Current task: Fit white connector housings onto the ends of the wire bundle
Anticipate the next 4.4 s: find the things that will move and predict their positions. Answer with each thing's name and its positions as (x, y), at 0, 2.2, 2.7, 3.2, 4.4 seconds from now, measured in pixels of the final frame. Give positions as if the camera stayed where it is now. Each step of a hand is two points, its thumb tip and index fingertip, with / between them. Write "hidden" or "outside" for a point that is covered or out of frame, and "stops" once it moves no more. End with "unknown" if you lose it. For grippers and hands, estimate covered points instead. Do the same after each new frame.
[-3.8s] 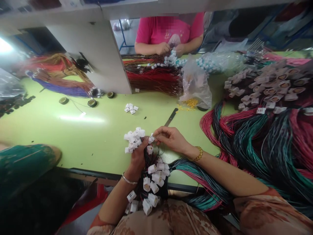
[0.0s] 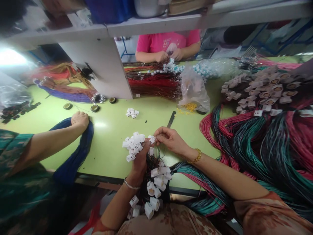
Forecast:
right hand: (155, 138)/(155, 138) (176, 117)/(176, 117) (173, 117)/(176, 117) (159, 129)/(162, 126) (156, 139)/(152, 141)

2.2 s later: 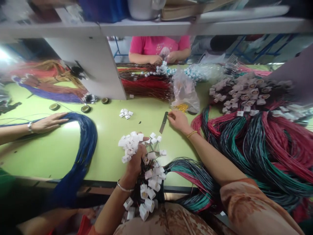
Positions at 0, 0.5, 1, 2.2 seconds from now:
right hand: (170, 117)/(169, 117) (166, 118)/(169, 117) (153, 129)/(156, 126) (150, 139)/(146, 142)

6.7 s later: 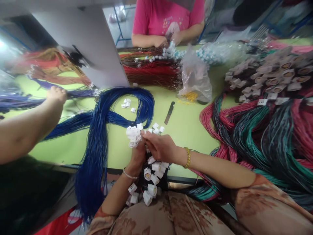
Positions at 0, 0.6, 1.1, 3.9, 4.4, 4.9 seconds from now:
left hand: (146, 131)/(145, 134) (153, 134)/(149, 131) (150, 134)/(149, 132) (146, 130)/(147, 127) (151, 135)/(150, 130) (155, 134)/(155, 130)
right hand: (148, 144)/(141, 137) (181, 105)/(177, 104) (181, 103)/(181, 104) (149, 135)/(145, 130) (174, 111)/(171, 110) (182, 103)/(181, 104)

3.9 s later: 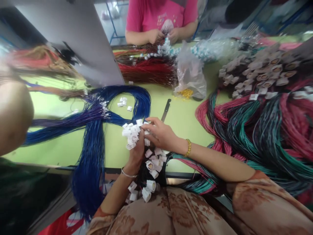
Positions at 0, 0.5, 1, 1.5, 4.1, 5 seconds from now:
left hand: (143, 128)/(144, 125) (148, 132)/(147, 128) (153, 131)/(153, 127) (147, 130)/(151, 132) unknown
right hand: (147, 133)/(143, 128) (171, 108)/(167, 108) (178, 100)/(177, 101) (156, 117)/(161, 117) (191, 100)/(188, 100) (151, 131)/(149, 136)

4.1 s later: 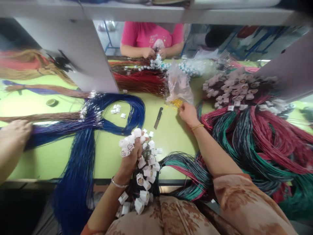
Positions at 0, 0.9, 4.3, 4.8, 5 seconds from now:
right hand: (180, 110)/(178, 109) (144, 139)/(142, 144) (145, 136)/(147, 133) (143, 145)/(136, 140) (140, 145)/(134, 141)

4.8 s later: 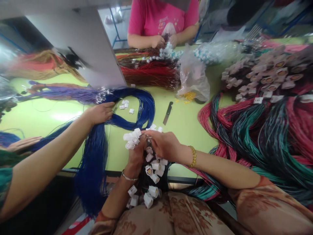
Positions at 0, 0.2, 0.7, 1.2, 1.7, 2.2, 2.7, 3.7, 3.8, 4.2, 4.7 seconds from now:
right hand: (152, 141)/(144, 135) (149, 141)/(143, 137) (187, 103)/(184, 103) (173, 104)/(175, 105) (161, 120)/(162, 119) (158, 131)/(153, 133) (157, 132)/(156, 135) (157, 133)/(160, 133) (157, 132)/(159, 133) (154, 132)/(160, 129) (155, 132)/(160, 131)

